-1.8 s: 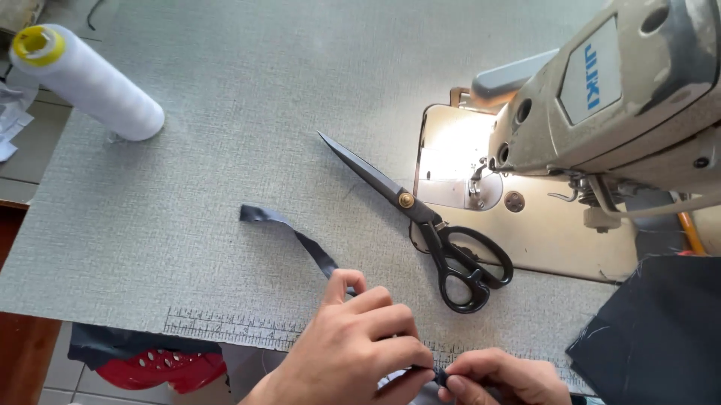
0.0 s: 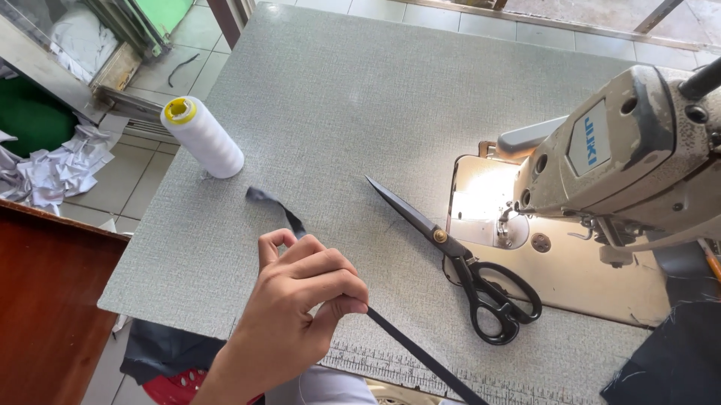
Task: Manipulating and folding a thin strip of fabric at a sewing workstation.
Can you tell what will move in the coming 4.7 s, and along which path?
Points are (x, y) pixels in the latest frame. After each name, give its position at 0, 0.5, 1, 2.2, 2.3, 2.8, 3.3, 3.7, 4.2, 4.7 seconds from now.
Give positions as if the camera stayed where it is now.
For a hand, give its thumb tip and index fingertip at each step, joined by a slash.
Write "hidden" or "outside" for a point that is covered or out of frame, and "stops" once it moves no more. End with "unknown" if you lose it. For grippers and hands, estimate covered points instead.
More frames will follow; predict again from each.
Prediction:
thin dark gray fabric strip: (376, 317) (363, 302) (470, 404) (476, 370) (473, 371) (460, 365) (460, 371) (461, 370) (462, 379) (458, 380)
left hand: (367, 295)/(361, 311) (352, 280)/(347, 297) (471, 369)/(446, 385) (481, 353)/(461, 360) (474, 347)/(452, 354) (454, 354)/(441, 350) (448, 351)/(436, 357) (446, 345)/(436, 353) (452, 360)/(428, 365) (449, 361)/(439, 363)

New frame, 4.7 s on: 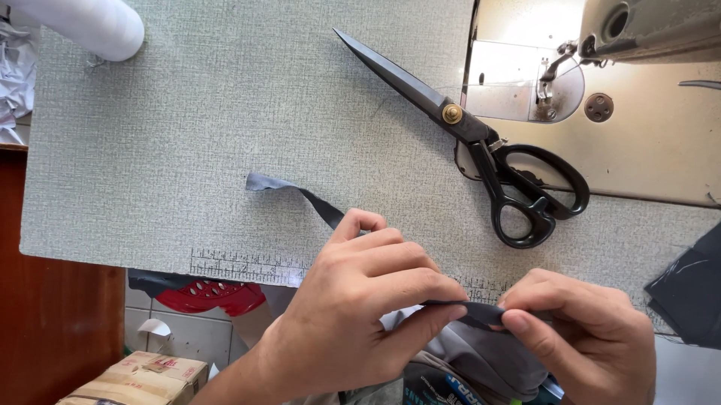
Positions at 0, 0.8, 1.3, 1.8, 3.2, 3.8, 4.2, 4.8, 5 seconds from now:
thin dark gray fabric strip: (479, 313) (485, 310) (481, 323) (472, 316) (490, 310) (487, 307) (457, 290) (493, 335) (498, 322)
left hand: (469, 301)/(455, 305) (480, 297)/(468, 311) (472, 283)/(484, 298) (468, 301)/(453, 305) (491, 300)/(482, 306) (467, 287)/(462, 299) (406, 246)/(425, 277) (472, 293)/(459, 311) (491, 296)/(470, 309)
right hand: (505, 313)/(504, 321) (485, 319)/(500, 321) (484, 312)/(503, 316) (480, 318)/(494, 315) (482, 309)/(500, 310) (489, 304)/(499, 308) unknown

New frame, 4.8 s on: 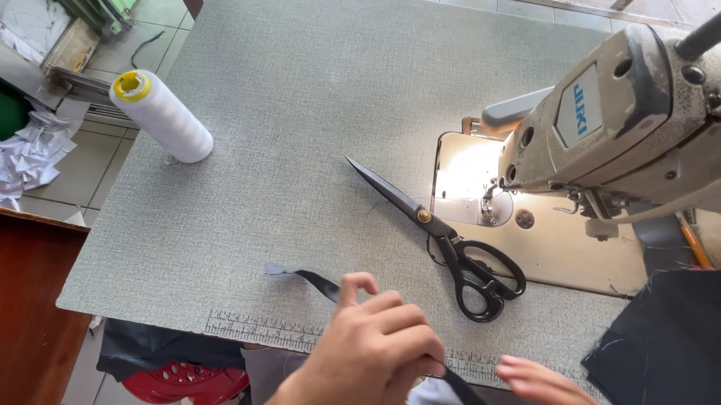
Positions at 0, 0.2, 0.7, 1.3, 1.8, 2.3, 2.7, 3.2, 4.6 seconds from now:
thin dark gray fabric strip: (453, 379) (460, 379) (459, 359) (456, 347) (458, 347) (462, 345) (462, 343) (468, 348) (473, 354)
left hand: (436, 344)/(427, 361) (450, 347)/(435, 359) (450, 342)/(433, 349) (442, 334)/(432, 340) (440, 327)/(429, 339) (442, 328)/(433, 333) (441, 327)/(432, 332) (454, 331)/(444, 340) (455, 336)/(445, 338)
right hand: (492, 382)/(484, 371) (476, 370)/(470, 374) (472, 364)/(466, 368) (475, 344)/(472, 358) (487, 347)/(483, 364) (489, 348)/(489, 362) (492, 343)/(489, 357) (491, 344)/(486, 364) (495, 355)/(496, 364)

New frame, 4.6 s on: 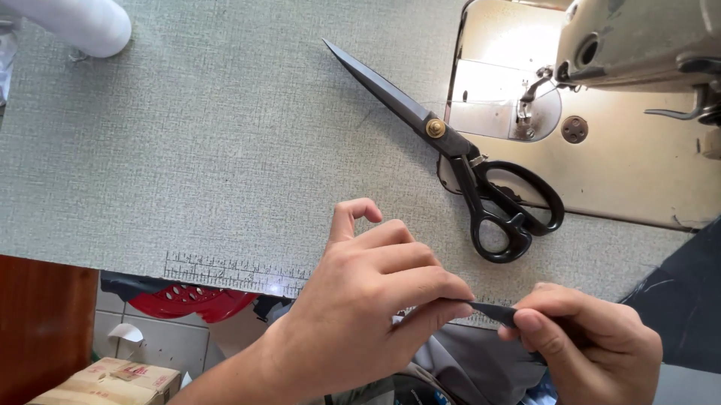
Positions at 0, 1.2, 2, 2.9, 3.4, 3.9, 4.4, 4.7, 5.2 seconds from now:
thin dark gray fabric strip: (493, 312) (499, 310) (490, 303) (488, 318) (485, 313) (478, 321) (488, 327) (480, 326) (486, 327)
left hand: (475, 299)/(460, 300) (479, 295)/(468, 302) (450, 272)/(448, 298) (466, 293)/(469, 320) (469, 288)/(454, 315) (448, 292)/(444, 325) (476, 307)/(462, 334) (459, 302)/(440, 337) (461, 317)/(463, 334)
right hand: (519, 306)/(518, 315) (523, 306)/(520, 318) (513, 315)/(520, 301) (487, 327)/(494, 316) (487, 327)/(492, 317) (480, 330)/(490, 320) (483, 334)/(489, 327) stops

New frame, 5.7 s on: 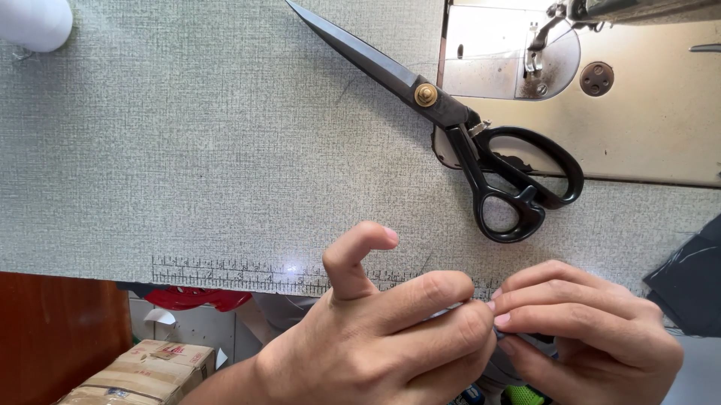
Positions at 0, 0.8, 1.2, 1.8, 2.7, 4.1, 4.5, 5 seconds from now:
thin dark gray fabric strip: (499, 331) (484, 340) (486, 333) (482, 333) (485, 328) (475, 330) (480, 334) (487, 333)
left hand: (469, 327)/(468, 351) (448, 329)/(443, 352) (478, 315)/(453, 332) (458, 302)/(438, 342) (459, 301)/(431, 348) (428, 298)/(411, 343) (435, 309)/(417, 358) (433, 339)/(451, 319)
right hand: (493, 328)/(504, 319) (488, 342)/(495, 327) (487, 337)/(496, 326) (474, 337)/(493, 327) (488, 334)/(493, 319) (497, 337)/(504, 319) (494, 314)/(501, 314) (517, 339)/(522, 324)

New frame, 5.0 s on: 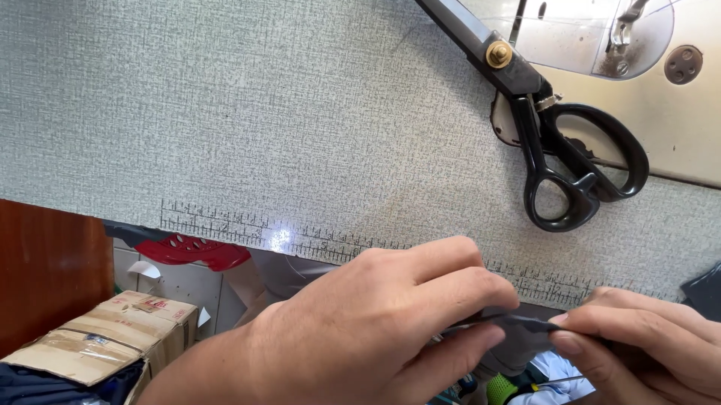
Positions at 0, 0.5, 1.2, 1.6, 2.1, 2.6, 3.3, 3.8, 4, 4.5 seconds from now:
thin dark gray fabric strip: (530, 324) (531, 336) (536, 331) (531, 333) (519, 336) (526, 328) (511, 318) (530, 338) (501, 320) (511, 328)
left hand: (489, 324)/(507, 305) (513, 319)/(496, 320) (538, 326)/(497, 333) (546, 339)/(510, 310) (499, 317)/(487, 327) (514, 302)/(489, 330) (415, 267)/(421, 295) (508, 322)/(477, 331) (491, 320)/(476, 314) (495, 321)/(478, 323)
right hand: (549, 333)/(555, 318) (543, 351)/(547, 325) (530, 339)/(537, 322) (527, 355)/(532, 314) (531, 352)/(540, 329) (525, 326)/(541, 304) (575, 354)/(572, 339) (512, 362)/(523, 304) (512, 324)/(526, 310) (533, 333)/(532, 320)

